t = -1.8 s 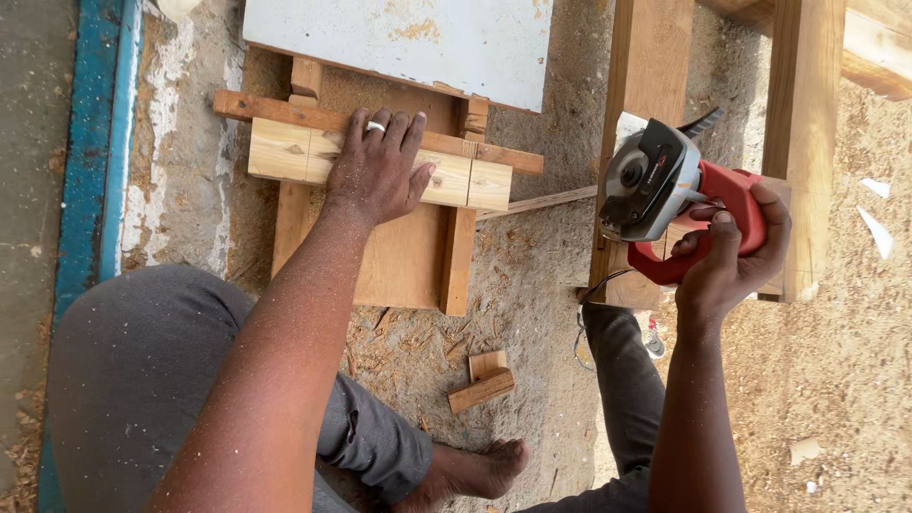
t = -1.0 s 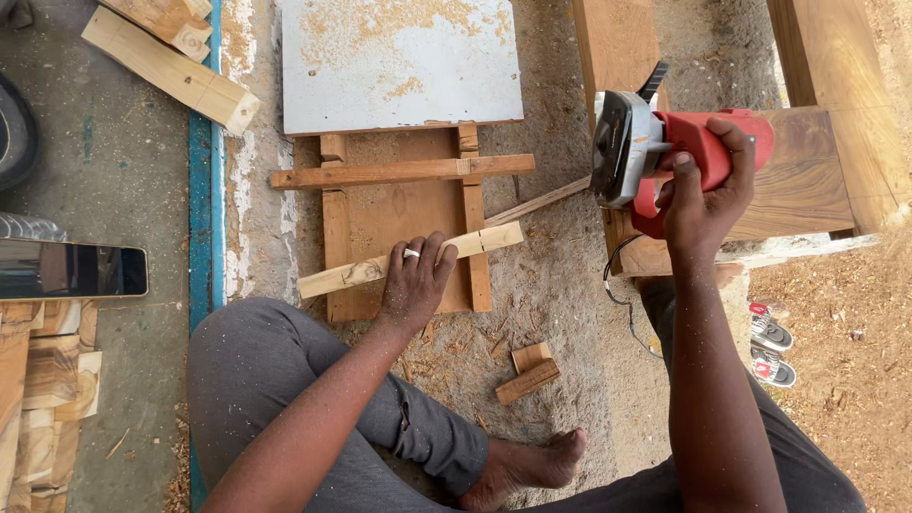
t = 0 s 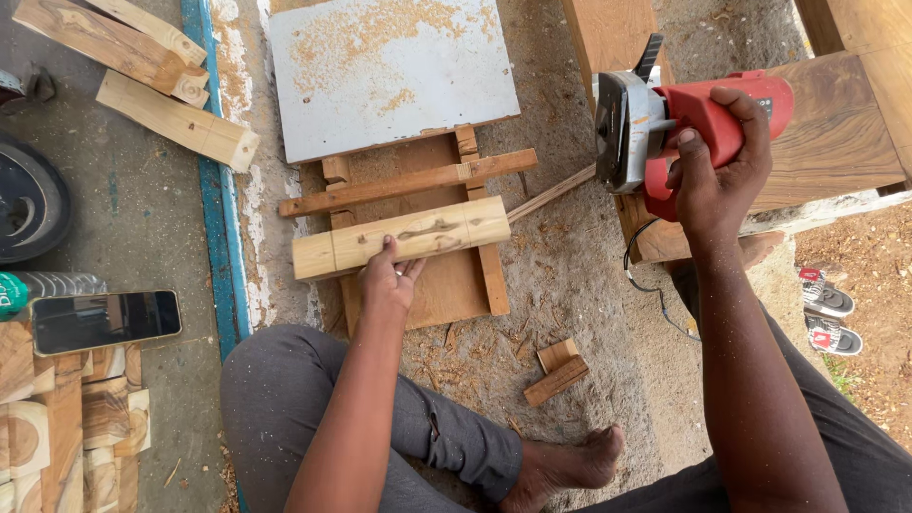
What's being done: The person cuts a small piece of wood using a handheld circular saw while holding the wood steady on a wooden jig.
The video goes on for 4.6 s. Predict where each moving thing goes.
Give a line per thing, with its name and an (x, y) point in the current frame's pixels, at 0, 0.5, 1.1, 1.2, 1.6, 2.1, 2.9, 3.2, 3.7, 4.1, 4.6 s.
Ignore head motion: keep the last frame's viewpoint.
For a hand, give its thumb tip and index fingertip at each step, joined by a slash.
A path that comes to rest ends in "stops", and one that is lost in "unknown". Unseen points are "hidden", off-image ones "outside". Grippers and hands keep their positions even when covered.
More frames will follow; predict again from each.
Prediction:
red and grey circular saw: (681, 134) (667, 131) (547, 205) (515, 221) (489, 238) (484, 223) (480, 199) (477, 182) (492, 130) (613, 158) (684, 157)
pale wood piece with dark knots: (400, 238) (400, 210) (400, 210) (401, 213) (401, 214) (403, 210) (401, 210) (401, 211) (399, 215) (392, 216) (413, 227)
left hand: (391, 233)/(391, 234) (398, 212)/(392, 228) (410, 177)/(399, 178) (410, 178)/(399, 178) (411, 180)/(398, 180) (413, 180)/(399, 179) (412, 179)/(398, 178) (413, 180)/(398, 181) (409, 185)/(396, 182) (408, 187)/(395, 172) (420, 234)/(418, 196)
right hand: (692, 134)/(713, 106) (688, 137)/(708, 108) (582, 208)/(593, 172) (551, 231)/(561, 196) (512, 255)/(522, 226) (511, 238)/(519, 211) (508, 213)/(517, 188) (506, 189)/(516, 160) (530, 124)/(529, 84) (657, 162)/(670, 126) (714, 167)/(732, 137)

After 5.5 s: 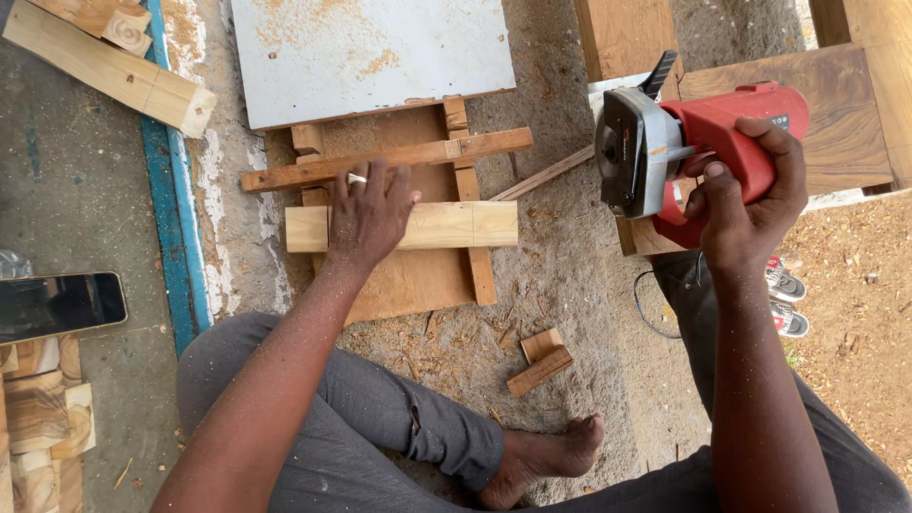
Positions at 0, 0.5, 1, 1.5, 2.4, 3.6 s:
red and grey circular saw: (687, 154) (673, 154) (583, 196) (479, 230) (466, 205) (448, 111)
pale wood piece with dark knots: (402, 225) (382, 196) (383, 193) stops
left hand: (418, 195)/(398, 187) (402, 154)/(377, 131) (396, 152)/(387, 161) (390, 149)/(380, 155) stops
right hand: (719, 171)/(738, 137) (712, 173)/(733, 135) (629, 211)/(645, 170) (503, 245)/(519, 210) (495, 223)/(505, 197) (482, 111)/(493, 73)

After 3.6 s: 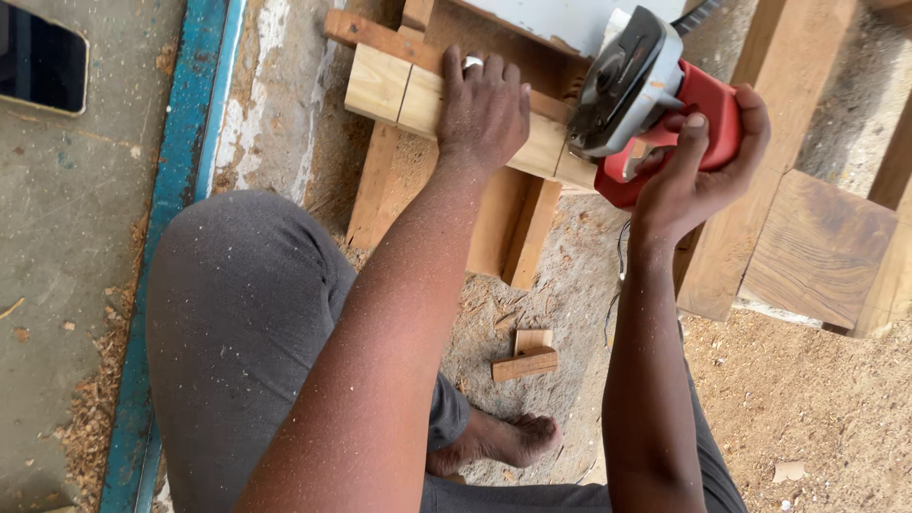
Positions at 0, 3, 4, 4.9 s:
red and grey circular saw: (653, 103) (802, 247) (868, 278) (763, 302)
pale yellow curved wood piece: hidden outside (582, 193) (531, 166)
left hand: (524, 86)/(500, 80) outside (559, 234)/(593, 137) (525, 201)/(560, 106)
right hand: (698, 129)/(741, 98) (831, 274)/(811, 260) (877, 292)/outside (814, 337)/(854, 306)

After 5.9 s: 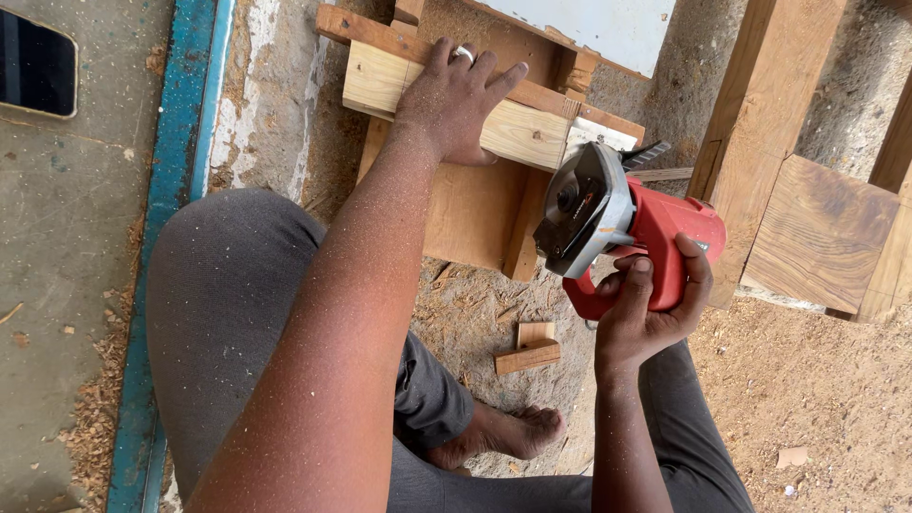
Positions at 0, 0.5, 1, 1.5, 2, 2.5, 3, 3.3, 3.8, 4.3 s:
red and grey circular saw: (621, 222) (620, 214) (627, 206) (626, 186) (641, 123) (762, 185) (806, 216) (819, 221) (810, 216) (784, 229)
pale yellow curved wood piece: (473, 114) (472, 114) (472, 113) (472, 114) (467, 114) (466, 120) (471, 122) (464, 142) (467, 118) (473, 114)
left hand: (483, 158)/(518, 62) (483, 156)/(516, 60) (484, 155)/(519, 60) (484, 156)/(518, 60) (484, 157)/(515, 59) (479, 163)/(512, 68) (470, 158)/(499, 97) (467, 163)/(488, 111) (518, 105)/(523, 50) (524, 107)/(519, 57)
right hand: (645, 259)/(678, 237) (645, 253)/(674, 234) (652, 245)/(682, 227) (658, 226)/(689, 204) (677, 144)/(719, 108) (818, 225)/(858, 195) (849, 243)/(889, 221) (842, 247)/(886, 229) (830, 249)/(882, 230) (821, 263)/(876, 233)

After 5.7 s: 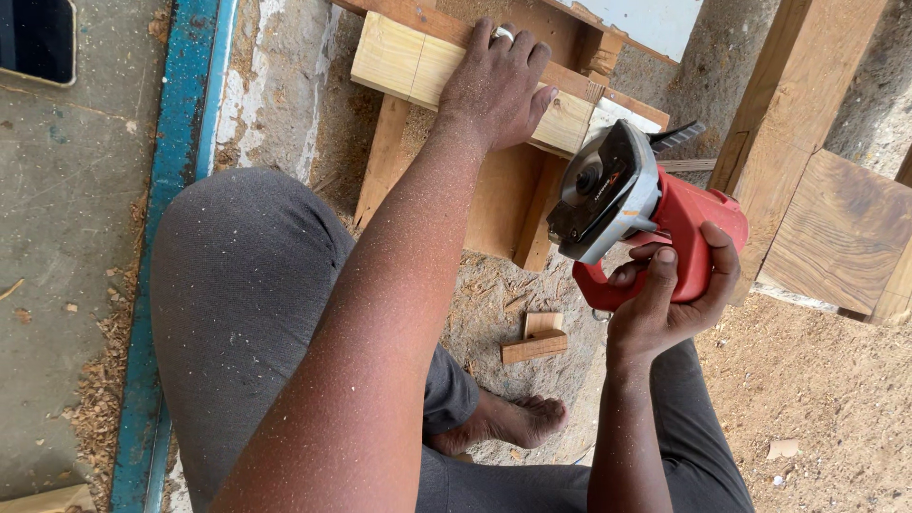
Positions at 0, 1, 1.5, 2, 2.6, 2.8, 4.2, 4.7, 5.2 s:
red and grey circular saw: (641, 207) (653, 159) (722, 105) (826, 216) (866, 239) (874, 240) (861, 237) (860, 228) (848, 226)
pale yellow curved wood piece: (487, 95) (485, 90) (485, 93) (478, 100) (491, 126) (497, 129) (496, 87) stops
left hand: (548, 89)/(530, 50) (550, 85)/(533, 41) (550, 88)/(537, 38) (534, 99)/(540, 41) (508, 149)/(550, 106) (511, 157)/(551, 120) (490, 78)/(486, 99) (491, 104)/(467, 108) (554, 62)/(524, 29)
right hand: (668, 252)/(701, 231) (690, 204)/(723, 184) (780, 128)/(836, 88) (870, 262)/outside (868, 249)/outside (872, 245)/outside (873, 253)/outside (870, 249)/outside (881, 244)/outside

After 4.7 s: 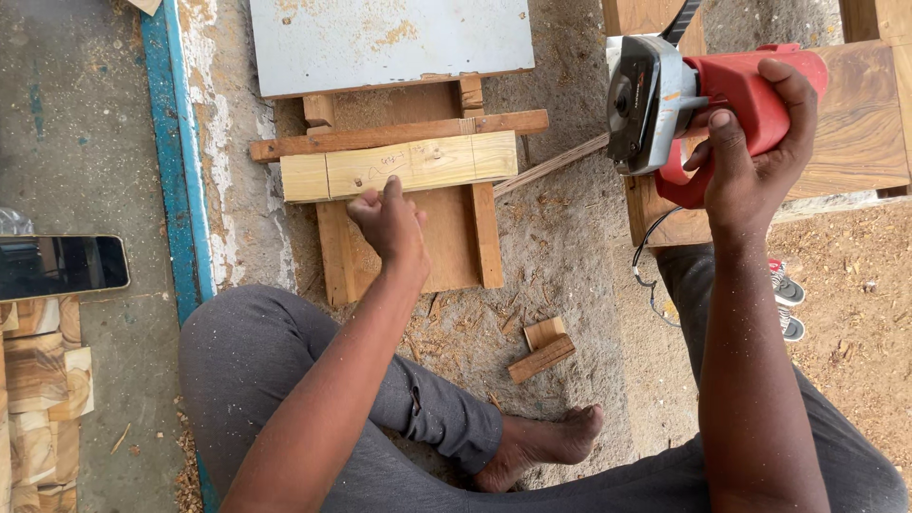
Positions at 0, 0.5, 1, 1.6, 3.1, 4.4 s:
red and grey circular saw: (701, 108) (658, 118) (525, 195) (514, 192) (482, 90) (705, 118)
pale yellow curved wood piece: (399, 165) (402, 169) (408, 162) (410, 165) (403, 169) (407, 201)
left hand: (392, 182)/(385, 192) (423, 132)/(398, 123) (428, 129)/(402, 124) (431, 133)/(403, 129) (425, 134)/(401, 131) (422, 214)/(413, 173)
right hand: (724, 119)/(762, 82) (692, 115)/(725, 74) (556, 211)/(570, 177) (540, 213)/(557, 183) (519, 92)/(521, 61) (736, 134)/(763, 101)

